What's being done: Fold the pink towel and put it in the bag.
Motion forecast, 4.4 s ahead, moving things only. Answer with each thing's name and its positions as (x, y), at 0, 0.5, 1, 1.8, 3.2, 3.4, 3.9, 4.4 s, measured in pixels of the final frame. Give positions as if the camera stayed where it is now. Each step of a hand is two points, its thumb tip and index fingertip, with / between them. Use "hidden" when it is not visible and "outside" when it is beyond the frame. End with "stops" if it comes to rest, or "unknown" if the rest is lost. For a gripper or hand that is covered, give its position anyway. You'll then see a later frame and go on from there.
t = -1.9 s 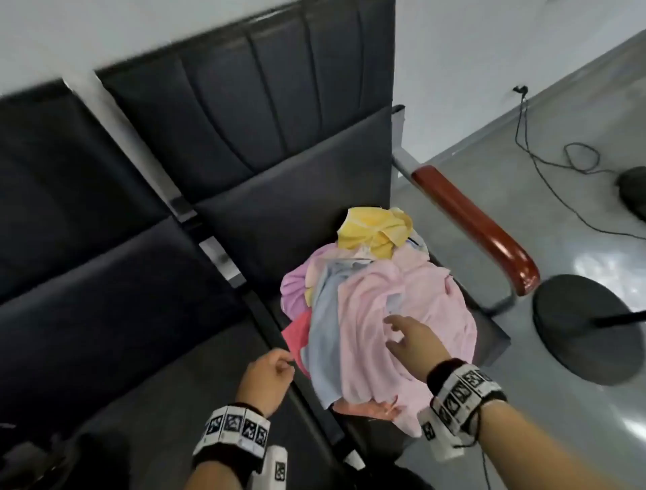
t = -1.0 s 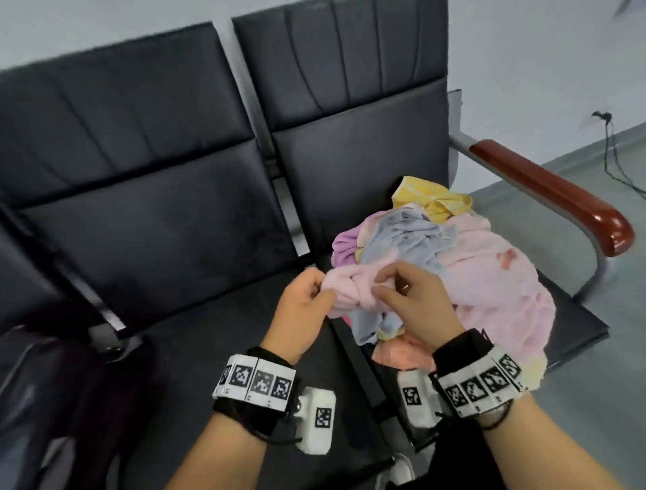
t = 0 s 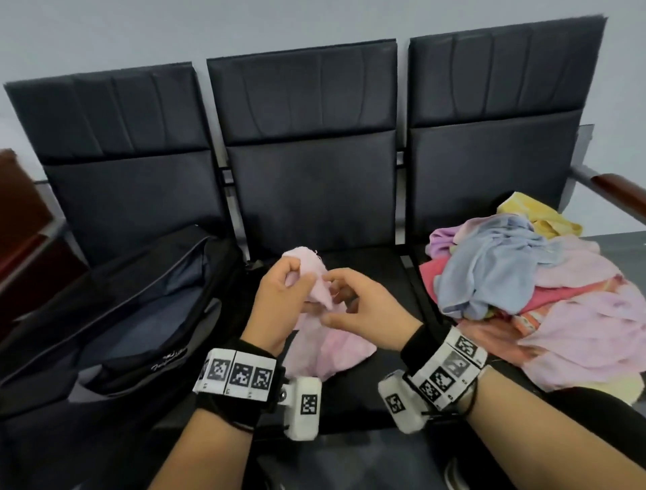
pink towel: (323, 328) (309, 317) (325, 324) (338, 354) (296, 349) (273, 335) (330, 324) (343, 362)
left hand: (309, 276)/(305, 282) (299, 302)/(301, 265) (291, 281)/(301, 286) (333, 325)/(329, 303) (207, 302)/(222, 306) (159, 304)/(179, 304) (265, 313)/(287, 300) (329, 306)/(331, 312)
right hand: (322, 319)/(319, 281) (315, 270)/(303, 273) (341, 264)/(328, 270) (325, 274)/(323, 292) (369, 295)/(367, 303) (394, 288)/(388, 294) (341, 279)/(340, 286) (363, 323)/(357, 325)

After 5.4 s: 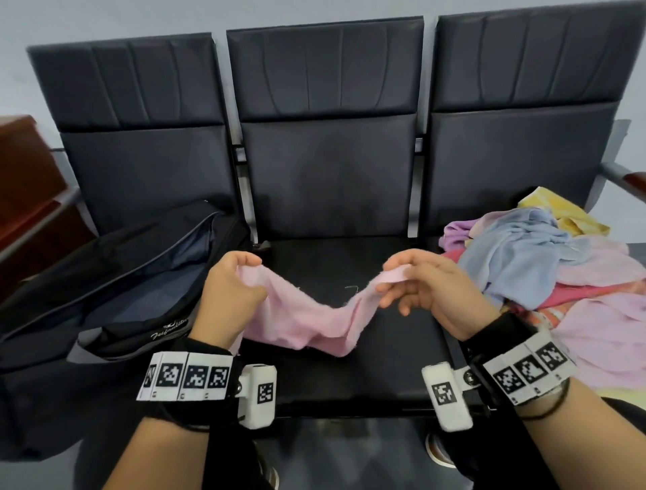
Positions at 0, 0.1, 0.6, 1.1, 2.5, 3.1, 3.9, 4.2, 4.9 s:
pink towel: (308, 318) (300, 309) (305, 330) (298, 334) (296, 325) (272, 301) (326, 279) (331, 286) (325, 307)
left hand: (253, 291)/(259, 263) (258, 292)/(268, 265) (283, 292)/(304, 295) (290, 291)/(295, 288) (252, 264)/(263, 254) (167, 234)/(175, 223) (152, 187)/(158, 171) (215, 210)/(221, 206) (229, 300)/(235, 295)
right hand: (400, 274)/(385, 268) (375, 293)/(356, 283) (318, 294)/(304, 295) (319, 296)/(315, 303) (345, 357)/(361, 350) (382, 268)/(381, 264) (476, 187)/(481, 175) (432, 189)/(430, 177) (426, 286)/(424, 278)

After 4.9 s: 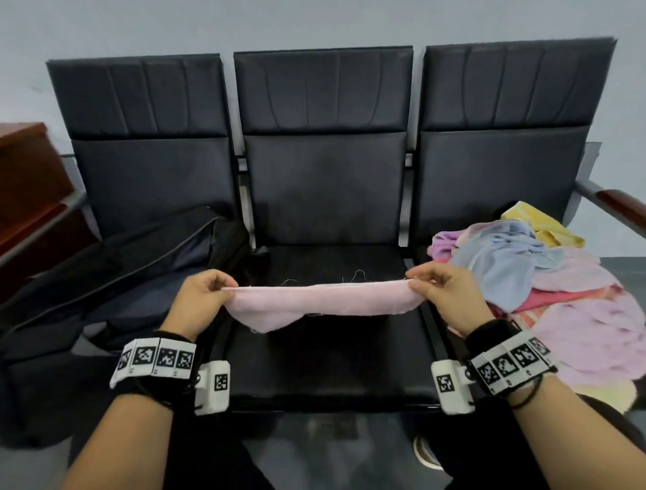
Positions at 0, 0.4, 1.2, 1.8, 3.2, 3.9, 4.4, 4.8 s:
pink towel: (318, 302) (332, 349) (333, 339) (339, 342) (312, 345) (313, 337) (314, 334) (327, 346)
left hand: (230, 295)/(236, 290) (246, 342)/(252, 337) (268, 301)/(273, 297) (267, 348)/(275, 342) (277, 357)/(288, 335) (305, 370)/(311, 354) (296, 362)/(304, 353) (296, 346)/(291, 348)
right hand: (410, 284)/(408, 276) (408, 323)/(406, 313) (392, 300)/(391, 294) (401, 335)/(410, 343) (330, 370)/(318, 360) (340, 360)/(330, 354) (347, 352)/(337, 351) (352, 334)/(355, 333)

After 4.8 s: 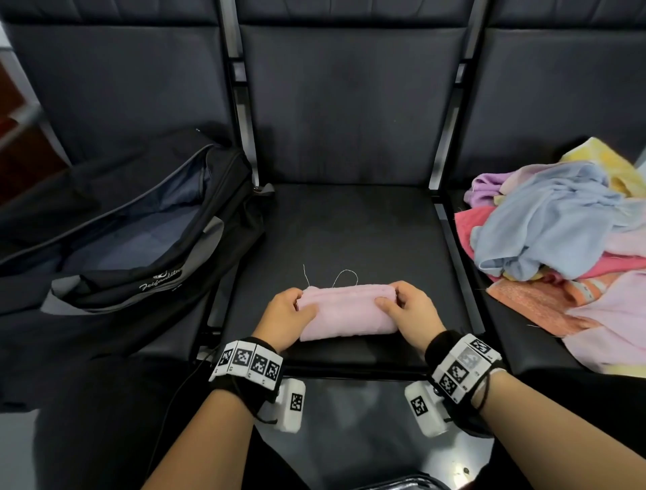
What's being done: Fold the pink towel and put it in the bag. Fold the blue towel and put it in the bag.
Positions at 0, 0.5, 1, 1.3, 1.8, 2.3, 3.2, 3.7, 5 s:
pink towel: (347, 311) (346, 317) (343, 314) (319, 296) (174, 208) (190, 228) (215, 200) (210, 200) hidden
light blue towel: (547, 224) (547, 224) (547, 224) (547, 224) (547, 224) (547, 224) (547, 224) (547, 224) (529, 233)
left hand: (311, 309)/(304, 311) (312, 305)/(304, 312) (335, 316)/(334, 269) (326, 295)/(324, 275) (158, 195)/(164, 186) (171, 219)/(175, 228) (208, 202)/(213, 195) (197, 190)/(200, 189) (530, 252)/(538, 234)
right hand: (378, 299)/(381, 297) (368, 306)/(370, 298) (352, 302)/(358, 292) (316, 271)/(307, 258) (176, 205)/(177, 168) (211, 160)/(215, 158) (219, 135)/(199, 122) (233, 148)/(220, 134) (599, 241)/(597, 224)

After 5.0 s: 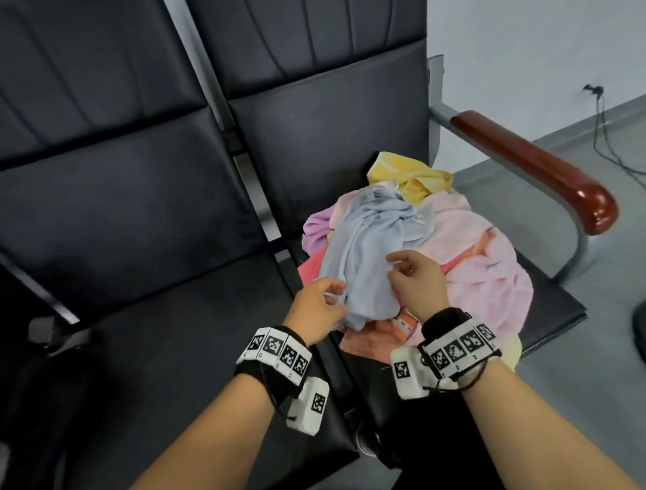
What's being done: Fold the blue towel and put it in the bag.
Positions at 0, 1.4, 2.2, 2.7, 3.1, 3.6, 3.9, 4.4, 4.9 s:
light blue towel: (363, 263) (223, 424) (233, 456) (214, 463) (216, 459) (205, 461) (175, 449) (213, 457) (231, 461)
left hand: (346, 311)/(347, 288) outside outside outside outside outside outside outside outside
right hand: (395, 276)/(387, 261) outside (96, 486)/outside outside outside outside (232, 423)/(228, 430) (170, 479)/(185, 481) outside

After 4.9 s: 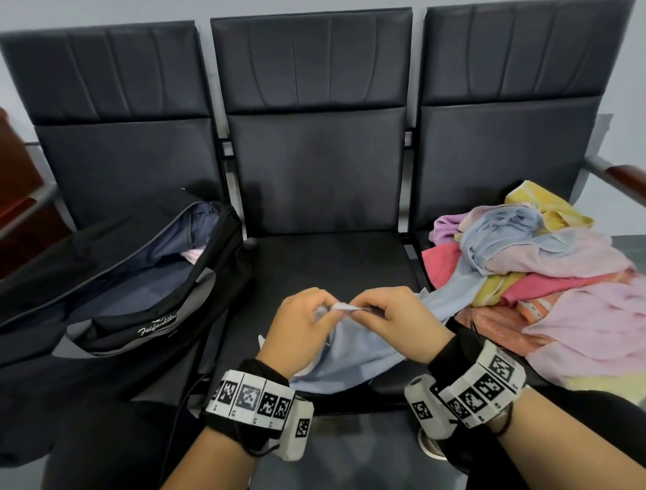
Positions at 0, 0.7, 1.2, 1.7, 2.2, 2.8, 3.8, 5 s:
light blue towel: (358, 354) (298, 324) (338, 340) (333, 353) (331, 361) (292, 339) (300, 267) (325, 310)
left hand: (344, 308)/(342, 315) (193, 249)/(200, 260) (303, 286)/(320, 278) (333, 303)/(333, 294) (320, 312)/(327, 303) (226, 262)/(238, 258) (147, 221)/(162, 203) (220, 310)/(230, 311)
right hand: (352, 313)/(349, 317) (404, 303)/(404, 309) (378, 312)/(352, 301) (329, 304)/(330, 309) (319, 309)/(323, 316) (368, 349)/(380, 349) (442, 204)/(442, 196) (427, 293)/(427, 295)

